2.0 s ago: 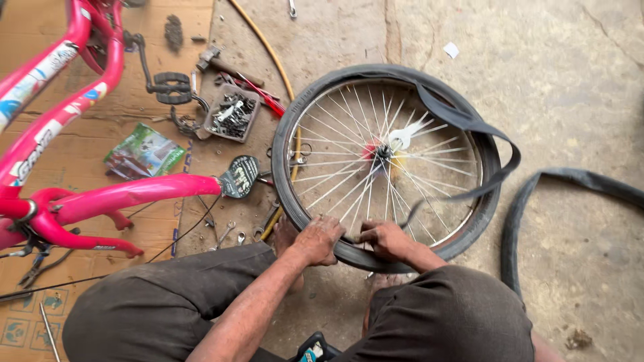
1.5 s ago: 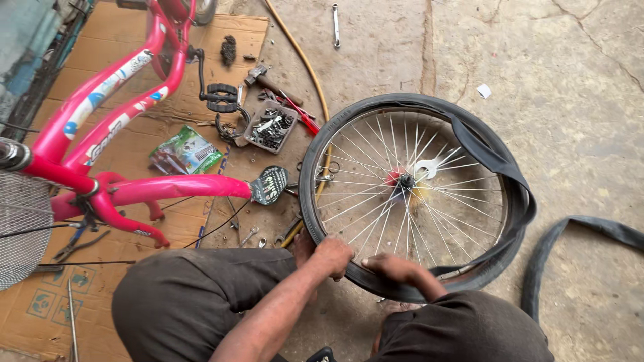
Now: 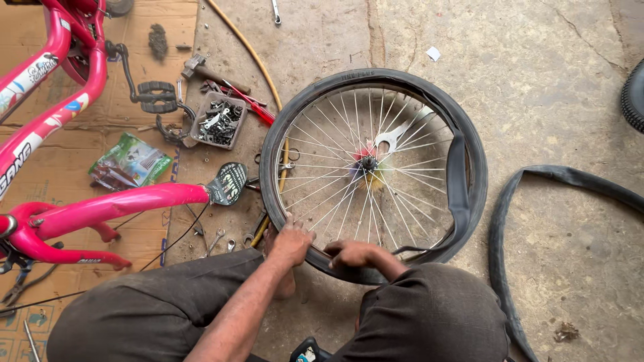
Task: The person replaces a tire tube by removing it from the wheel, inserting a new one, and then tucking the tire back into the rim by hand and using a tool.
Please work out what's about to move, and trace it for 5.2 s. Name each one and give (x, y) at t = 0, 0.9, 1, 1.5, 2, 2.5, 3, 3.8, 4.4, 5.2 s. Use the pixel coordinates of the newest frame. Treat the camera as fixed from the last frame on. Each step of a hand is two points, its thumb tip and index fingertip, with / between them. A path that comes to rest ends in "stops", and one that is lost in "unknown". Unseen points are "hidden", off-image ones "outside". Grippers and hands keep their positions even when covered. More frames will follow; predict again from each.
spoked bicycle wheel with black tire: (371, 174) (364, 170) (362, 172) (368, 170) (366, 175) (364, 177) (358, 172) (362, 159) (365, 167) (365, 169)
flat black inner tube: (458, 191) (434, 215) (432, 216) (435, 213) (432, 225) (428, 233) (406, 240) (404, 236) (414, 241) (412, 245)
left hand: (302, 246)/(308, 240) (309, 251)/(322, 238) (308, 249)/(318, 239) (300, 245)/(313, 231) (313, 259)/(328, 242) (306, 258)/(312, 255) (306, 258)/(324, 228) (303, 240)/(304, 238) (314, 260)/(333, 235) (303, 248)/(313, 243)
right hand: (333, 266)/(324, 250) (349, 245)/(335, 245) (348, 251)/(335, 248) (335, 245)/(329, 238) (345, 248)/(331, 248) (337, 266)/(326, 260) (337, 245)/(327, 235) (326, 247)/(323, 237) (355, 251)/(350, 243) (335, 252)/(330, 244)

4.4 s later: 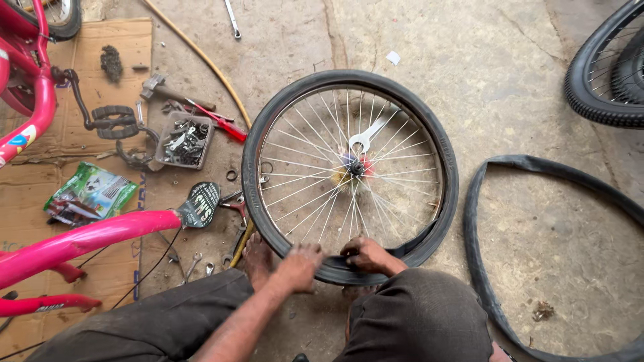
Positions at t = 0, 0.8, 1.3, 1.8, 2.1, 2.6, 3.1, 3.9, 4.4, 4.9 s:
spoked bicycle wheel with black tire: (350, 176) (351, 179) (340, 169) (354, 171) (355, 170) (358, 180) (361, 172) (365, 179) (368, 179) (360, 183)
flat black inner tube: (406, 246) (404, 251) (325, 260) hidden hidden hidden hidden hidden hidden hidden
left hand: (307, 277)/(325, 249) (295, 266)/(305, 259) (276, 245)/(287, 232) (301, 265)/(311, 253) (301, 267)/(306, 260) (292, 238)/(257, 238) (280, 229)/(256, 232) (280, 232)/(276, 227) (275, 183)/(266, 177) (264, 189)/(247, 189)
right hand: (348, 262)/(343, 254) (328, 267)/(323, 258) (344, 262)/(337, 252) (340, 268)/(323, 262) (331, 272)/(323, 262) (323, 274)/(325, 259) (320, 276)/(329, 271) (365, 288)/(374, 281) (364, 288)/(375, 282) (360, 289)/(370, 285)

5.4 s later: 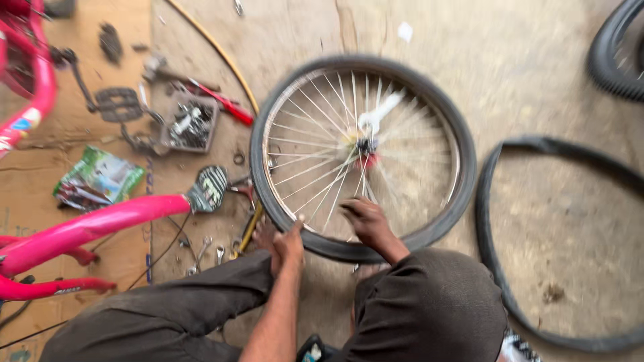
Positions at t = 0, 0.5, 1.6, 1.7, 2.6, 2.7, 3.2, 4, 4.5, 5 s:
spoked bicycle wheel with black tire: (363, 157) (336, 138) (498, 122) (495, 116) (507, 161) (505, 156) (521, 165) (489, 120) (513, 120) (524, 141)
left hand: (303, 217)/(268, 214) (278, 166)/(251, 163) (415, 113)/(435, 72) (420, 96)/(436, 51) (373, 174)/(384, 133) (372, 174)/(381, 133) (357, 122)/(348, 92) (417, 66)/(399, 14) (446, 92)/(454, 31) (414, 150)/(426, 100)
right hand: (345, 212)/(344, 205) (470, 231)/(466, 226) (506, 84)/(532, 26) (523, 73)/(553, 7) (422, 142)/(437, 101) (422, 129)/(433, 92) (429, 143)/(465, 74) (532, 66)/(560, 5) (518, 74)/(535, 25) (462, 124)/(468, 78)

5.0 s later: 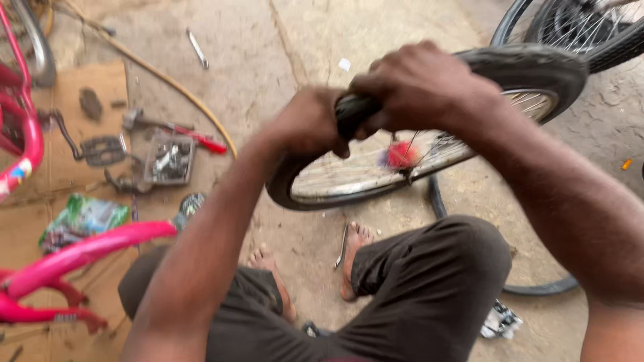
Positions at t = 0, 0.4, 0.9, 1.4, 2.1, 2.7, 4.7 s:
spoked bicycle wheel with black tire: (415, 131) (422, 141) (442, 152) (447, 155) (363, 144) (320, 148) hidden
left hand: (344, 151)/(346, 116) (331, 152)/(309, 126) (377, 149)/(370, 116) (328, 147)/(309, 133) (255, 154)/(238, 122) (226, 116)/(194, 91) unknown
right hand: (369, 126)/(367, 97) (400, 125)/(400, 96) (381, 136)/(389, 117) (352, 128)/(337, 115) unknown

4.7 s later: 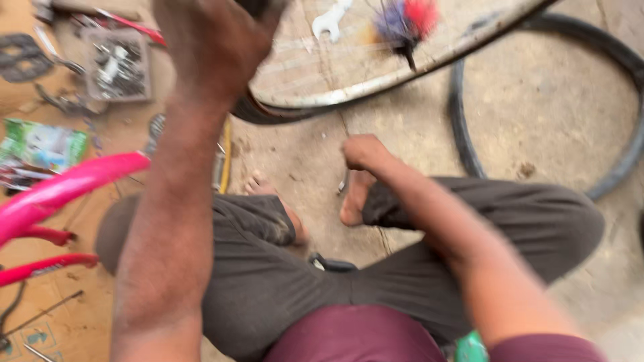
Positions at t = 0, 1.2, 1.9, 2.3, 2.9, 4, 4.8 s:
spoked bicycle wheel with black tire: hidden (407, 31) (402, 18) (408, 18) (408, 20) (433, 29) (420, 24)
metal tire lever: (345, 177) (287, 122) (250, 119) (250, 132) (261, 104) hidden hidden
right hand: (351, 160)/(350, 159) (270, 86)/(260, 94) (246, 107)/(235, 106) (251, 113)/(238, 130) (262, 105)/(258, 115) (213, 99)/(187, 120) (209, 110)/(177, 128)

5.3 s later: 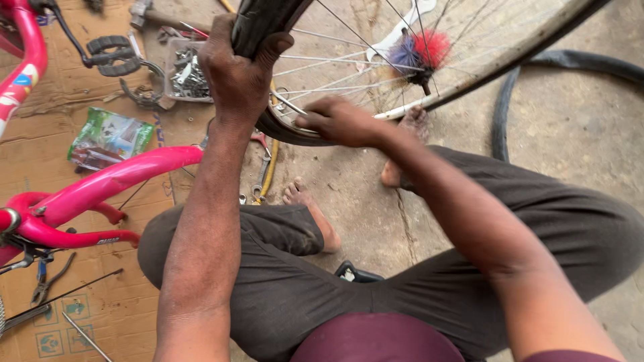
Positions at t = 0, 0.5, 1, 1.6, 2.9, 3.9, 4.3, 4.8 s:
spoked bicycle wheel with black tire: (418, 45) (422, 37) (423, 41) (410, 39) (401, 25) (419, 28) (416, 33) (413, 26)
metal tire lever: (296, 109) (285, 125) (297, 137) (310, 149) (309, 134) (322, 167) (326, 177) (308, 121)
left hand: (294, 43)/(252, 29) (292, 48)/(262, 28) (304, 46)/(270, 30) (307, 50)/(268, 36) (308, 43)/(271, 24) (315, 61)/(272, 38) (307, 56)/(268, 46) (304, 63)/(270, 47)
right hand: (297, 120)/(299, 119) (288, 139)/(281, 133) (240, 133)/(231, 132) (320, 158)/(318, 158) (320, 145)/(318, 148) (266, 164)/(263, 156) (328, 183)/(325, 177) (336, 123)/(325, 129)

